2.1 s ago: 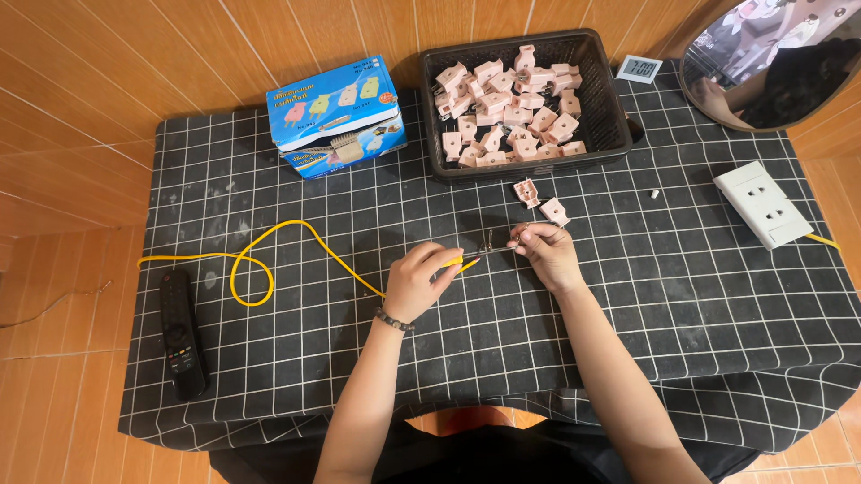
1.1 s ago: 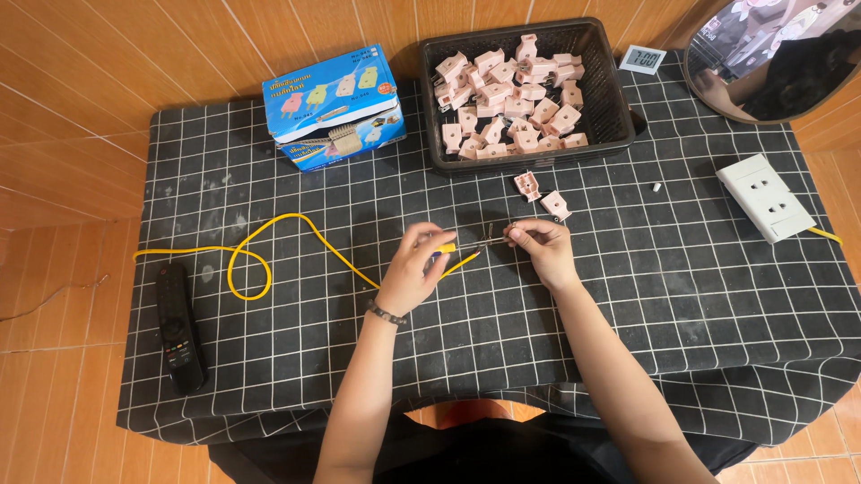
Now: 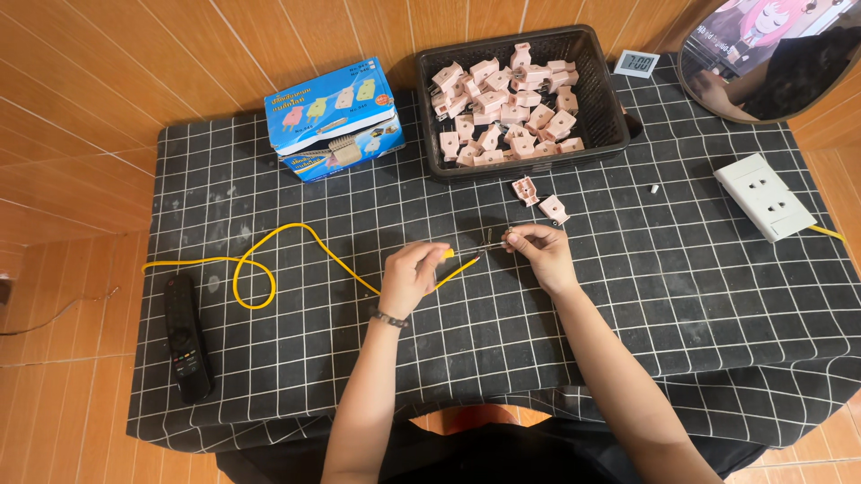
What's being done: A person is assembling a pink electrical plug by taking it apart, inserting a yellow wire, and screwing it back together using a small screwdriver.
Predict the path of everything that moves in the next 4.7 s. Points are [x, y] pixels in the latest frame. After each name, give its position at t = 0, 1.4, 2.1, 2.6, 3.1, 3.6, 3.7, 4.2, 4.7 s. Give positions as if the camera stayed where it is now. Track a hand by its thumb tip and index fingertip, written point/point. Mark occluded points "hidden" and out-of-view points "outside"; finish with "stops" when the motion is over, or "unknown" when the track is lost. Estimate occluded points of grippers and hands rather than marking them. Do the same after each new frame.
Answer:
yellow-handled screwdriver: [448, 253] [448, 256] [425, 234] stops
left hand: [437, 250]/[448, 246] [441, 254]/[448, 251] [417, 242]/[426, 238] [467, 267]/[476, 254] [479, 261]/[494, 247] [485, 263]/[499, 263] [484, 263]/[499, 264] [488, 267]/[502, 270] [479, 262]/[493, 254]

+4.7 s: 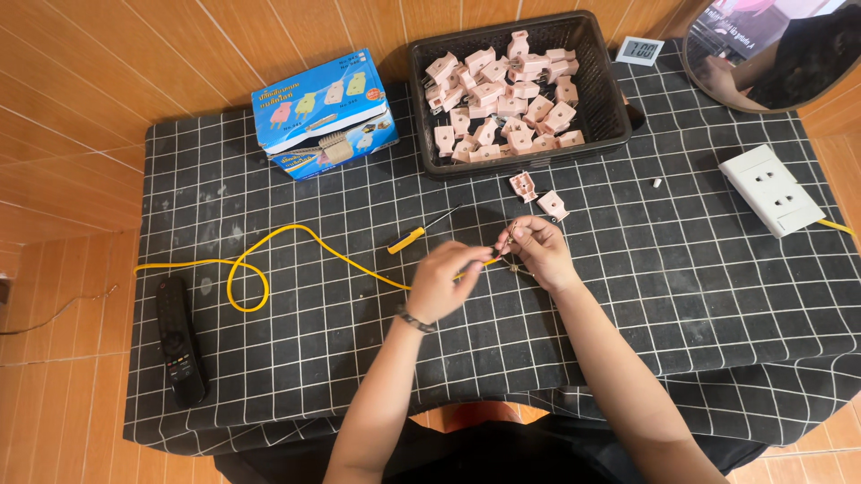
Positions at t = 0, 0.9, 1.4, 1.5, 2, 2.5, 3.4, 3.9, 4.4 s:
yellow-handled screwdriver: [417, 234] [443, 250] [447, 252] [447, 254] [453, 253] [456, 252] [452, 251] [455, 251] [460, 253]
left hand: [477, 264]/[492, 256] [450, 249]/[447, 246] [455, 253]/[447, 247] [455, 255]/[445, 251] [450, 254]/[449, 247] [455, 261]/[455, 262] [456, 255]/[458, 242] [453, 259]/[466, 255] [455, 260]/[469, 248]

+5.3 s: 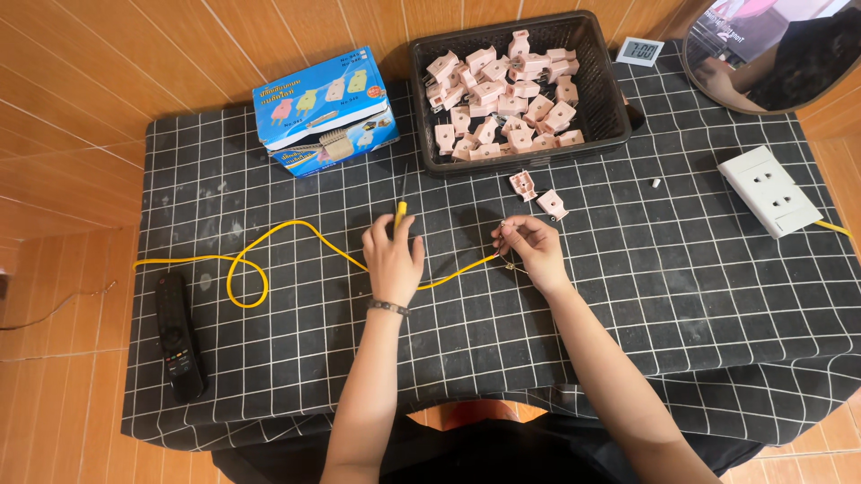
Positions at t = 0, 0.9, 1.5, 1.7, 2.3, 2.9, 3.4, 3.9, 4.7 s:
pink plug shell half: [552, 204] [552, 204] [552, 204] [552, 204] [558, 197] [491, 234] [488, 224] stops
metal plug prong: [503, 233] [477, 217] [496, 222] [485, 219] [483, 218] [464, 208] hidden hidden hidden
left hand: [417, 239]/[411, 218] [469, 250]/[473, 233] [485, 260]/[492, 244] [479, 255]/[484, 237] [475, 255]/[480, 238] [463, 249]/[474, 230] [471, 253]/[485, 231] [473, 255]/[486, 233] [481, 253]/[486, 235]
right hand: [503, 226]/[500, 225] [507, 255]/[493, 240] [504, 233]/[504, 226] [505, 228]/[505, 219] [550, 201]/[567, 193] [490, 235]/[484, 222] [489, 241]/[480, 212] [492, 234]/[485, 211] [502, 221]/[483, 215]

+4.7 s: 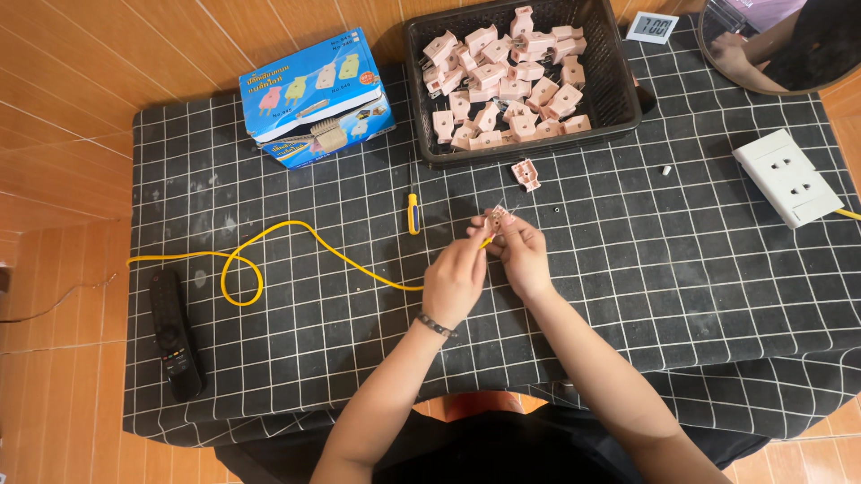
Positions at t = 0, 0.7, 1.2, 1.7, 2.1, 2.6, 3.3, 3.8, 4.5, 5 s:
yellow wire: [291, 222] [295, 223] [289, 260] [288, 259] [289, 258] [288, 251] stops
pink plug shell half: [496, 222] [504, 226] [473, 272] [471, 275] [469, 279] [483, 257] [481, 249] [504, 228] [501, 228] [497, 232]
metal plug prong: hidden hidden [473, 257] [466, 261] [464, 265] [482, 238] [499, 225] [510, 216] stops
left hand: [483, 250]/[488, 231] [482, 252]/[475, 218] [472, 259]/[480, 245] [463, 254]/[469, 256] [463, 257]/[467, 261] [481, 263]/[477, 221] [475, 263]/[482, 226] [492, 260]/[485, 247] [482, 245]/[492, 239] [491, 245]/[494, 244]
right hand: [506, 216]/[486, 209] [512, 216]/[489, 214] [468, 260]/[460, 278] [474, 261]/[462, 281] [467, 273]/[460, 285] [479, 242]/[472, 253] [470, 245]/[463, 251] [507, 220]/[494, 213] [505, 220]/[492, 212] [499, 226]/[486, 219]

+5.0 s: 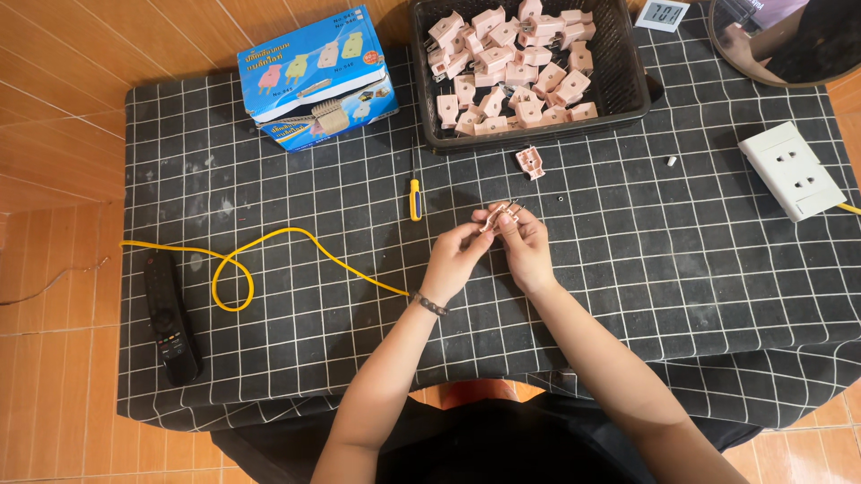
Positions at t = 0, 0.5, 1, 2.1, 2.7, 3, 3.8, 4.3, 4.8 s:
pink plug shell half: [530, 163] [530, 163] [530, 163] hidden [553, 200] [543, 203] [506, 214] [497, 223] [489, 223]
left hand: [494, 232]/[496, 231] [495, 235]/[504, 232] [484, 228]/[481, 243] [555, 170]/[544, 171] [542, 195]/[543, 192] [565, 205]/[569, 200] [500, 228]/[510, 206] [491, 240]/[505, 223] [480, 239]/[493, 221]
right hand: [502, 213]/[489, 205] [504, 215]/[484, 204] [502, 213]/[492, 212] [493, 223]/[501, 195] [489, 224]/[492, 212] [499, 226]/[501, 210] [488, 218]/[481, 224] [485, 220]/[478, 223] [489, 236]/[478, 220]

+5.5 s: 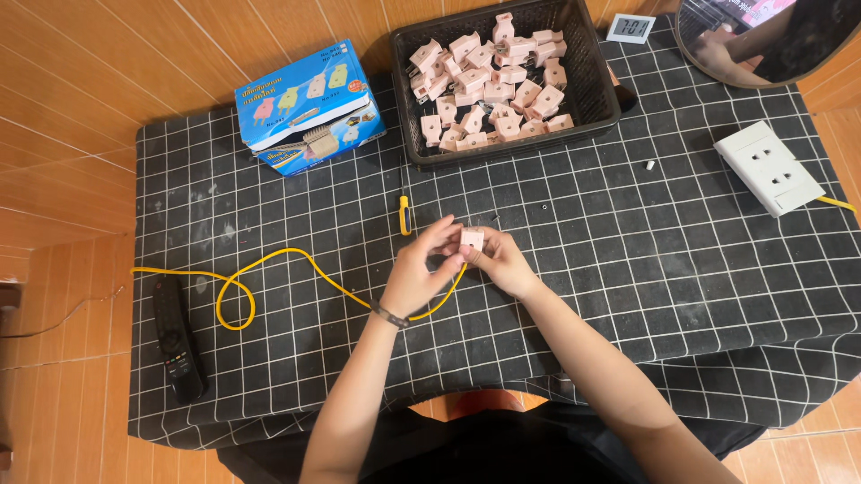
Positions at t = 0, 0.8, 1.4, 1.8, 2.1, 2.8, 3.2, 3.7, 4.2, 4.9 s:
yellow wire: [288, 250] [277, 250] stops
pink plug shell half: [471, 245] [466, 249] [454, 238] [461, 238] [463, 238] [467, 242] [451, 236] [453, 239] stops
pink plug shell half: [472, 241] [469, 247] [457, 238] [464, 238] [465, 236] [470, 241] [454, 236] stops
small dark screw: [495, 219] [495, 219] [497, 215] [483, 234] [467, 243] hidden hidden hidden hidden hidden
left hand: [462, 260]/[457, 218] [473, 243]/[473, 236] [457, 222]/[460, 217] [465, 223]/[465, 218] [470, 225]/[468, 219] [469, 226]/[468, 219] [454, 219]/[456, 214] [455, 221]/[458, 216] [456, 227]/[466, 221] [454, 221]/[465, 215]
right hand: [451, 246]/[447, 235] [463, 259]/[481, 201] [495, 217]/[501, 211] [482, 233]/[486, 228] [465, 244]/[470, 240] [465, 243]/[475, 221] [545, 209]/[552, 201] [540, 205]/[545, 204] [470, 230]/[466, 235] [474, 242]/[459, 232]

